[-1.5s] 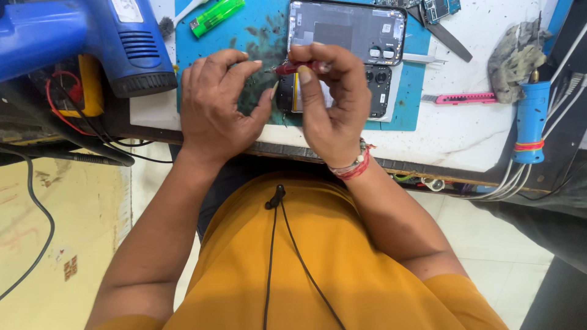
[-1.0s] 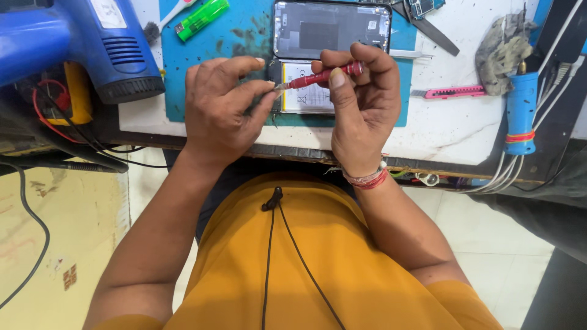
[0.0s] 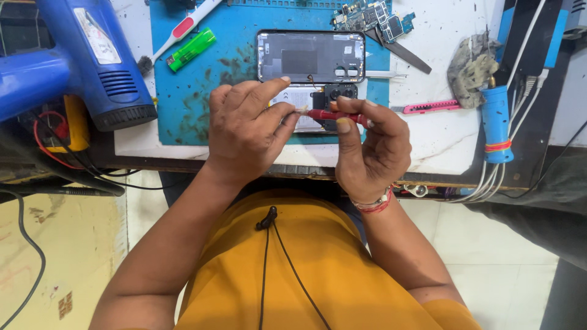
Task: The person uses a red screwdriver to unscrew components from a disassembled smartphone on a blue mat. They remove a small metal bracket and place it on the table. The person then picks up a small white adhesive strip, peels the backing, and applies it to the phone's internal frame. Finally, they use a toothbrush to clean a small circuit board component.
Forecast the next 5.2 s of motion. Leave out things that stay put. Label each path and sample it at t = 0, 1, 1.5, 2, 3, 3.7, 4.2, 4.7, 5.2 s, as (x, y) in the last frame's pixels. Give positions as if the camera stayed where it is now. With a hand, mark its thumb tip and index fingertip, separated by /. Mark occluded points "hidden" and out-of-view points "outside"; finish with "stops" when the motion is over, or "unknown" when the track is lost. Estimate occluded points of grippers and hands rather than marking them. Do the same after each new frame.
red precision screwdriver: (334, 116) (329, 121) (353, 106) hidden hidden (258, 109) (290, 106) (303, 114) (319, 127)
left hand: (295, 116)/(289, 109) (312, 120)/(303, 115) (327, 141)/(312, 122) (325, 136)/(311, 122) (323, 134)/(311, 122) (254, 138)/(227, 109) (258, 139)/(237, 109) (263, 128)/(260, 121) (281, 129)/(280, 123)
right hand: (343, 121)/(367, 105) (336, 126)/(348, 113) (364, 104)/(365, 82) (347, 105)/(380, 105) (330, 102)/(347, 95) (257, 115)/(262, 90) (298, 108)/(315, 83) (306, 118)/(325, 98) (324, 131)/(345, 112)

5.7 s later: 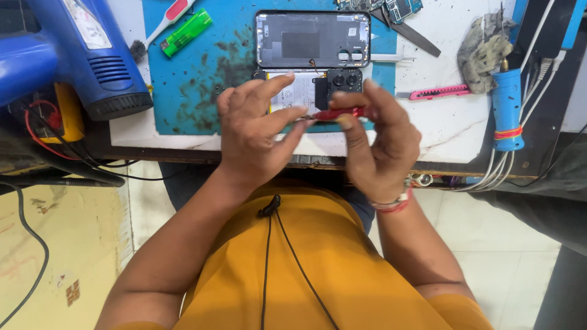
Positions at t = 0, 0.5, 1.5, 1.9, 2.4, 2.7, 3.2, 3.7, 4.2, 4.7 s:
red precision screwdriver: (339, 114) (404, 66) (373, 57) (372, 58) (364, 60) (359, 66) (253, 71) (302, 82) (337, 93) (397, 89)
left hand: (308, 124)/(304, 112) (321, 127)/(314, 109) (318, 126)/(314, 111) (317, 127)/(314, 113) (318, 127)/(313, 113) (318, 125)/(315, 110) (230, 124)/(186, 95) (263, 116)/(246, 97) (282, 110)/(277, 106) (330, 137)/(320, 104)
right hand: (348, 117)/(372, 86) (409, 67)/(433, 40) (357, 70)/(389, 56) (355, 61)/(372, 52) (351, 66)/(365, 54) (365, 48)/(402, 60) (254, 79)/(264, 47) (310, 87)/(330, 56) (343, 99)/(367, 73) (406, 95)/(430, 65)

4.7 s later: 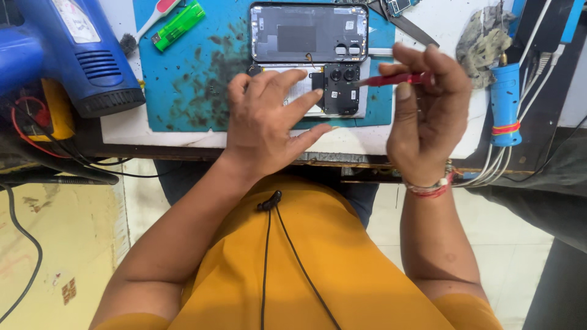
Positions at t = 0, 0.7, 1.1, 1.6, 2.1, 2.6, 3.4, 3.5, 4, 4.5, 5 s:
red precision screwdriver: (394, 80) (398, 61) (392, 62) (395, 50) (379, 56) (381, 57) (306, 66) (276, 70) (276, 86) (311, 96) (307, 101)
left hand: (326, 130)/(315, 97) (319, 118)/(313, 100) (319, 118)/(314, 100) (320, 117)/(314, 99) (321, 116)/(315, 98) (320, 116)/(314, 98) (262, 129)/(197, 82) (254, 129)/(174, 84) (248, 124)/(174, 82) (263, 116)/(258, 106) (263, 117)/(258, 112)
right hand: (404, 86)/(428, 54) (405, 63)/(426, 31) (392, 60)/(409, 35) (390, 47)/(419, 53) (388, 49)/(412, 51) (387, 51)/(408, 44) (296, 73)/(312, 48) (270, 77)/(287, 52) (277, 92)/(290, 70) (317, 102)/(334, 80) (311, 108)/(330, 87)

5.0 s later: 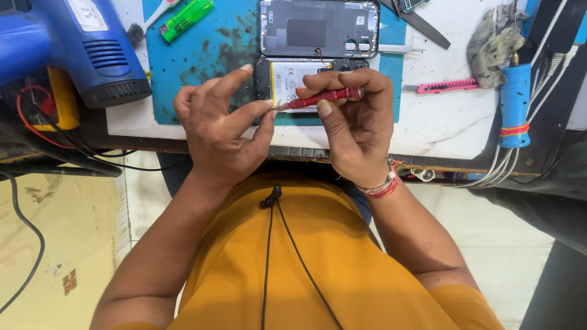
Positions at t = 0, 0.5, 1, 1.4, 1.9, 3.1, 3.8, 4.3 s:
red precision screwdriver: (319, 99) (314, 106) (315, 106) (314, 107) (294, 113) hidden hidden hidden
left hand: (273, 114)/(268, 108) (272, 116)/(268, 110) (273, 118)/(270, 110) (273, 117)/(269, 112) (271, 116)/(267, 109) (275, 114)/(262, 96) (274, 116)/(264, 102) (270, 117)/(258, 109)
right hand: (323, 106)/(344, 86) (317, 111)/(332, 88) (315, 112)/(332, 88) (314, 113)/(331, 89) (293, 118)/(300, 95) (263, 62)/(294, 51) (278, 72)/(283, 67) (266, 68)/(268, 54)

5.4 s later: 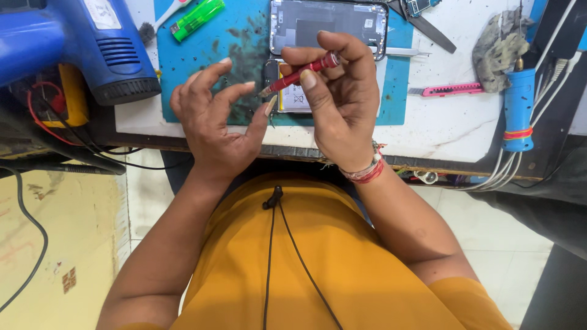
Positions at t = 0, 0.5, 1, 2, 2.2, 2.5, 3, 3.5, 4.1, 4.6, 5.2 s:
red precision screwdriver: (299, 75) (303, 82) (303, 83) (296, 90) (292, 91) (288, 93) hidden hidden hidden (298, 64) (274, 80)
right hand: (306, 77)/(321, 47) (314, 85)/(328, 57) (312, 85)/(327, 59) (299, 90)/(295, 63) (295, 93)/(288, 67) (291, 94)/(282, 74) (288, 97)/(310, 91) (284, 102)/(288, 91) (291, 97)/(301, 93) (284, 75)/(284, 55) (277, 88)/(282, 68)

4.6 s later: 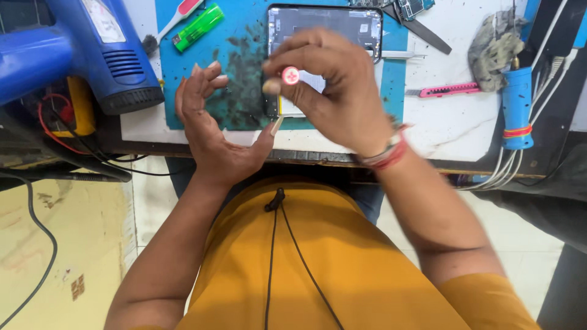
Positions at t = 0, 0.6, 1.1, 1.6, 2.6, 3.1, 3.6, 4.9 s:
red precision screwdriver: (289, 78) (268, 93) (291, 101) (290, 104) (274, 112) (274, 111) hidden hidden
left hand: (274, 121)/(199, 71) (270, 119)/(208, 76) (256, 114)/(251, 109) (259, 115)/(255, 111) (259, 116)/(255, 111) (286, 124)/(266, 102) (278, 123)/(265, 108) (277, 119)/(260, 98)
right hand: (276, 89)/(276, 71) (271, 100)/(275, 82) (299, 105)/(307, 90) (293, 110)/(302, 93) (279, 114)/(280, 93) (279, 114)/(264, 89) (271, 121)/(251, 103) (257, 122)/(251, 104)

